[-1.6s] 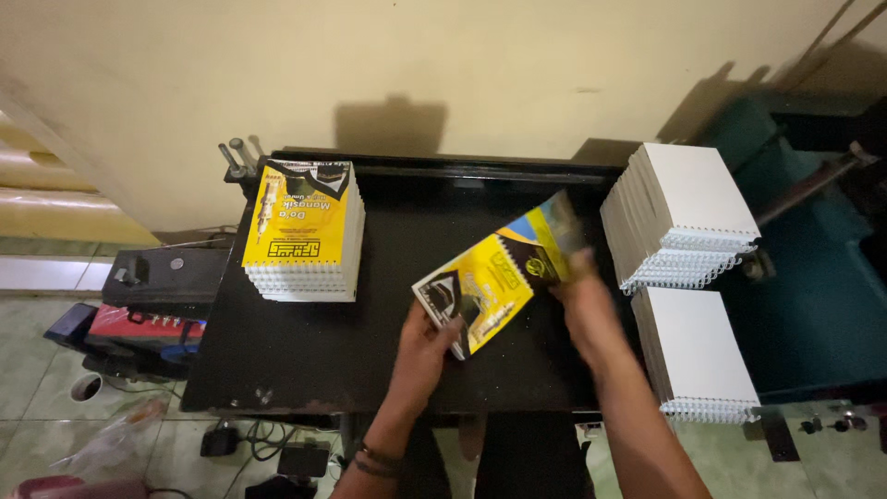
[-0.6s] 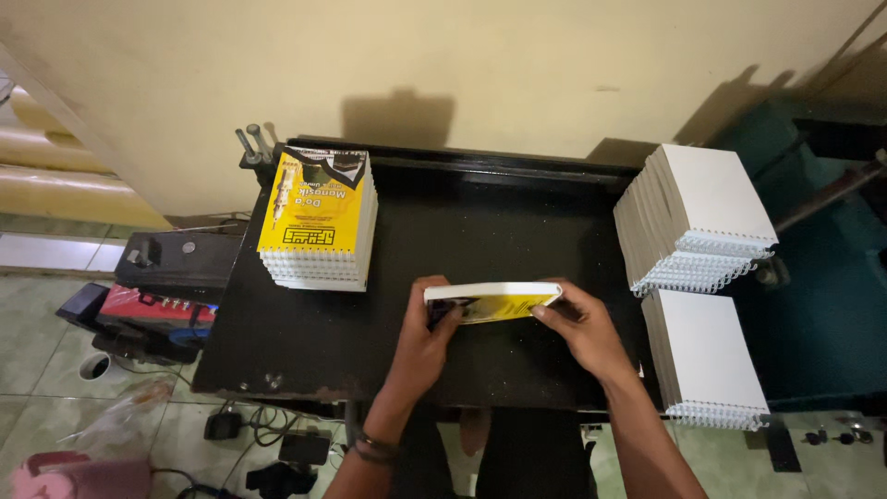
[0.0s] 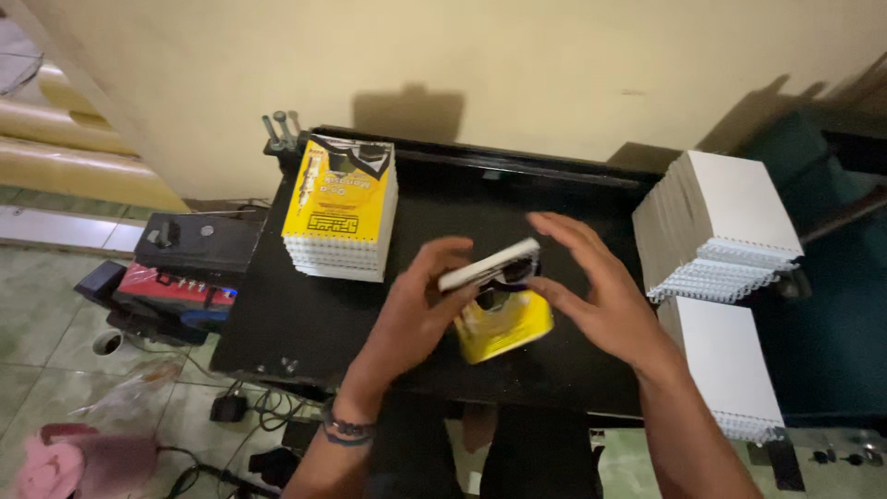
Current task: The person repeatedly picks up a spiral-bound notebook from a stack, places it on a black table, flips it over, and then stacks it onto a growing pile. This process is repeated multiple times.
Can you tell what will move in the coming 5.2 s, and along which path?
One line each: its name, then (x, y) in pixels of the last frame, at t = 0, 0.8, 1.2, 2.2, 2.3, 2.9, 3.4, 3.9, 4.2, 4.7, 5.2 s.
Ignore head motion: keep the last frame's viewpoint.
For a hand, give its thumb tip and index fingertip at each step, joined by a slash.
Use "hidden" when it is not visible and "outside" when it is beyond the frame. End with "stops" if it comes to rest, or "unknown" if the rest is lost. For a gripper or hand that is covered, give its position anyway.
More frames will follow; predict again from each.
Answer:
yellow-covered spiral notebook: (499, 301) (344, 154) (340, 175) stops
yellow-covered spiral notebook: (728, 360) (728, 360) (728, 360) (728, 360) (728, 360) (728, 360) (728, 360) (826, 327) (619, 336) (531, 342) (537, 323)
left hand: (471, 289)/(471, 244) (283, 238)/(276, 219) (289, 233)/(281, 213) (287, 241)/(281, 226) (286, 241)/(280, 225) (427, 316)/(431, 296) (427, 320)/(430, 301) (422, 320)/(429, 305) (543, 351)/(548, 315) (517, 329)/(506, 285) (498, 350)/(489, 310)
right hand: (538, 287)/(534, 215) (359, 95)/(358, 83) (368, 136)/(374, 125) (363, 142)/(366, 131) (365, 136)/(369, 130) (672, 363)/(667, 341) (739, 440)/(743, 420) (879, 361)/(874, 361) (684, 367)/(676, 355) (555, 343)/(546, 298) (576, 292)/(567, 269)

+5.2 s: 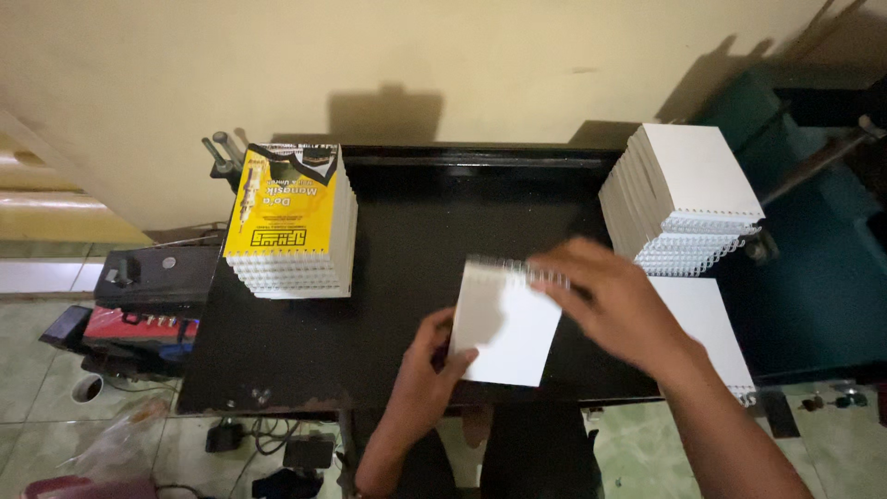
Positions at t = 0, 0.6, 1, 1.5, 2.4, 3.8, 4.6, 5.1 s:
yellow-covered spiral notebook: (507, 323) (492, 295) (484, 294) (486, 213) (489, 213) (491, 214) (490, 215) (484, 266)
left hand: (472, 354)/(459, 314) (473, 337)/(431, 292) (466, 353)/(440, 287) (479, 254)/(450, 206) (481, 254)/(453, 210) (484, 253)/(456, 213) (489, 262)/(458, 212) (465, 242)/(440, 225)
right hand: (538, 289)/(528, 264) (547, 301)/(547, 286) (493, 354)/(517, 296) (496, 257)/(518, 214) (499, 259)/(520, 216) (499, 258)/(520, 219) (500, 260)/(520, 220) (504, 244)/(517, 228)

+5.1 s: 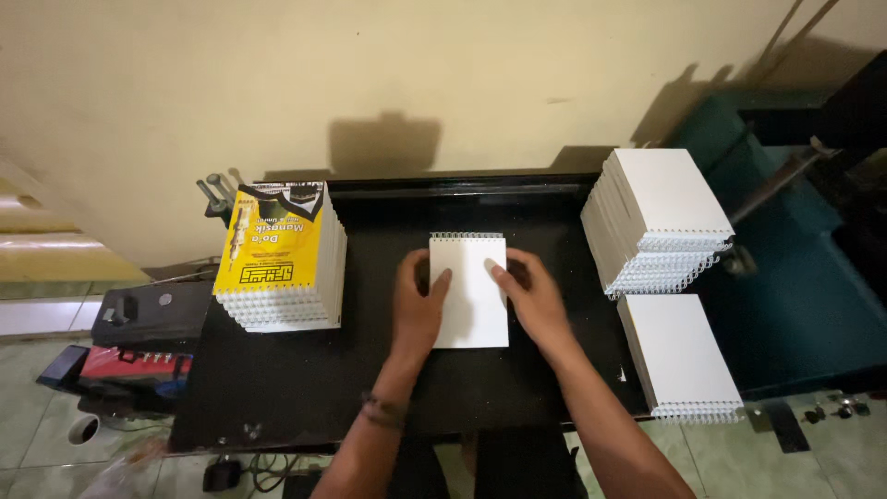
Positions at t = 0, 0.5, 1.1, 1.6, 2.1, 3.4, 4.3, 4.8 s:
yellow-covered spiral notebook: (468, 291) (477, 319) (464, 294) (458, 315) (454, 310) (464, 323) (316, 250) (264, 232)
left hand: (449, 269)/(426, 252) (447, 295)/(451, 280) (457, 334)/(447, 303) (441, 341)/(430, 313) (419, 338)/(415, 303) (428, 338)/(424, 318) (245, 297)/(240, 268) (218, 293)/(189, 273)
right hand: (487, 269)/(501, 252) (511, 301)/(509, 282) (482, 319)/(479, 278) (525, 277)/(521, 270) (509, 314)/(509, 279) (505, 329)/(504, 308) (372, 195)/(374, 181) (306, 166)/(320, 160)

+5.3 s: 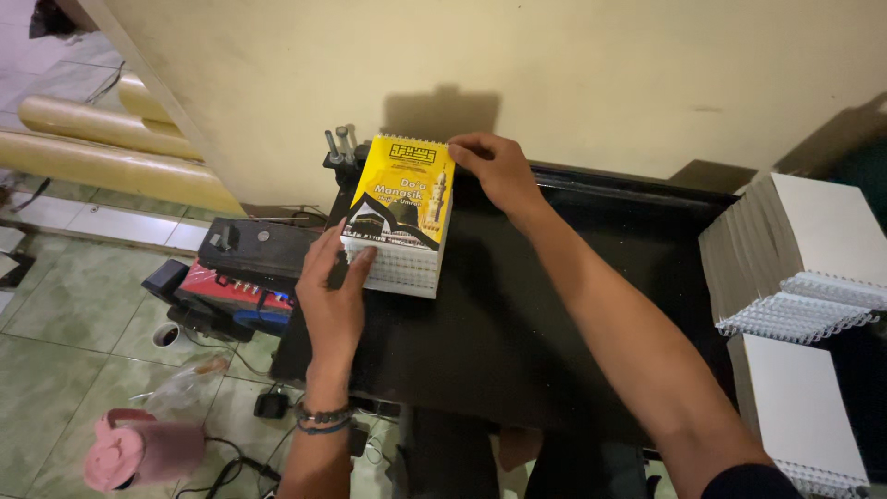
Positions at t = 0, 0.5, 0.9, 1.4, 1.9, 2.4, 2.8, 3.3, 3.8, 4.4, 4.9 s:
yellow-covered spiral notebook: (802, 405) (802, 405) (802, 405) (802, 405) (802, 405) (808, 408) (886, 404) (635, 345) (603, 363) (605, 355) (570, 328)
left hand: (371, 248)/(350, 223) (327, 236)/(338, 210) (352, 230)/(361, 205) (491, 326)/(496, 303) (529, 342)/(531, 318) (529, 342)/(532, 319) (527, 342)/(530, 319) (657, 384)/(654, 332) (581, 356)/(590, 335) (573, 367)/(572, 345) (546, 337)/(531, 303)
right hand: (443, 147)/(448, 143) (468, 177)/(471, 168) (418, 190)/(448, 178) (594, 384)/(581, 364) outside/(822, 486) outside/(821, 482) outside (679, 379)/(684, 366) (624, 358)/(617, 342) (657, 357)/(643, 324) (589, 275)/(584, 267)

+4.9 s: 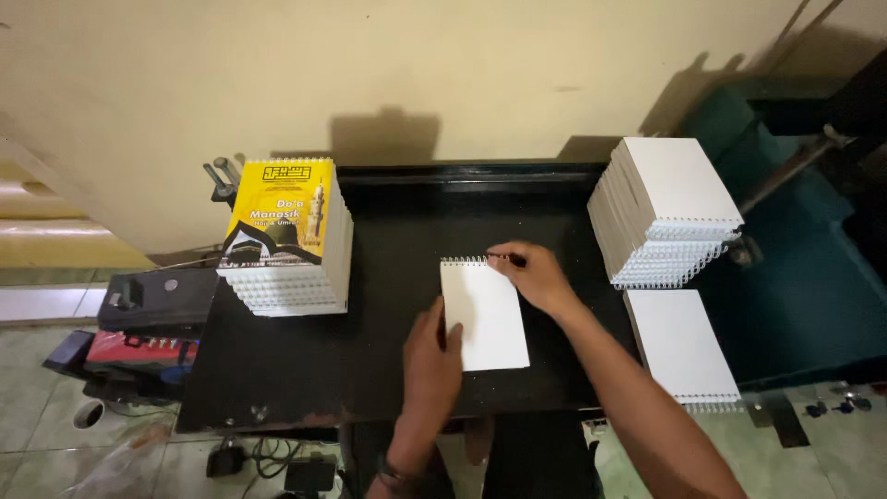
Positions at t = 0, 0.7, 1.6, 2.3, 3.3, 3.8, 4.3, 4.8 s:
yellow-covered spiral notebook: (484, 313) (480, 312) (468, 227) (470, 230) (472, 227) (472, 228) (472, 227) (467, 288)
left hand: (456, 326)/(441, 297) (472, 373)/(444, 307) (465, 262)/(436, 225) (463, 266)/(436, 229) (467, 263)/(437, 228) (465, 261)/(436, 226) (462, 266)/(440, 225) (446, 278)/(424, 255)
right hand: (491, 260)/(487, 253) (492, 373)/(511, 301) (476, 270)/(502, 226) (478, 271)/(501, 227) (478, 268)/(503, 226) (480, 267)/(504, 226) (482, 270)/(503, 226) (482, 269)/(497, 252)

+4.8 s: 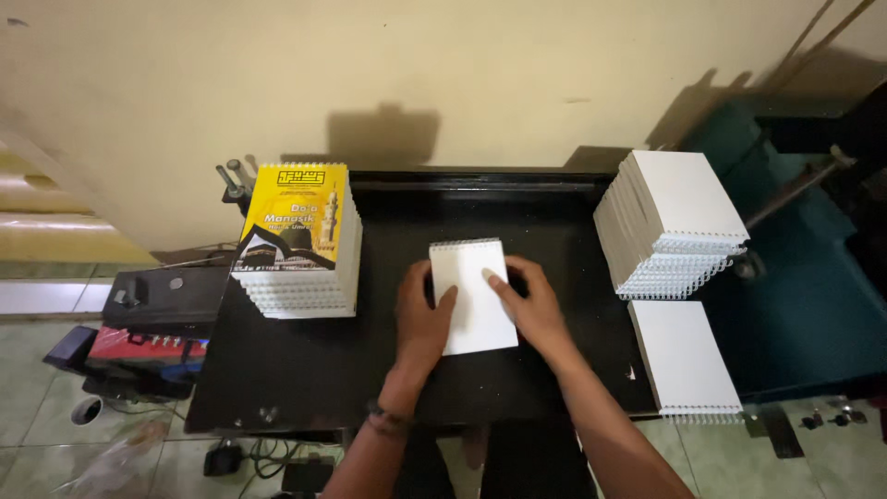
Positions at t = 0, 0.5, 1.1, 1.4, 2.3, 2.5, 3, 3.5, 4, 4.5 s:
yellow-covered spiral notebook: (473, 295) (487, 332) (477, 287) (480, 317) (475, 335) (480, 340) (484, 332) (318, 228) (284, 215) (283, 215)
left hand: (452, 285)/(430, 261) (458, 320)/(460, 304) (466, 337)/(464, 303) (471, 353)/(466, 325) (441, 350)/(406, 297) (439, 353)/(438, 332) (426, 354)/(425, 318) (266, 281)/(241, 253) (245, 273)/(198, 247) (261, 277)/(212, 240)
right hand: (488, 277)/(502, 260) (519, 331)/(518, 302) (501, 326)/(485, 294) (493, 345)/(522, 277) (515, 343)/(510, 328) (518, 348)/(512, 328) (519, 340)/(513, 320) (368, 172)/(376, 156) (320, 154)/(328, 152) (321, 159)/(328, 160)

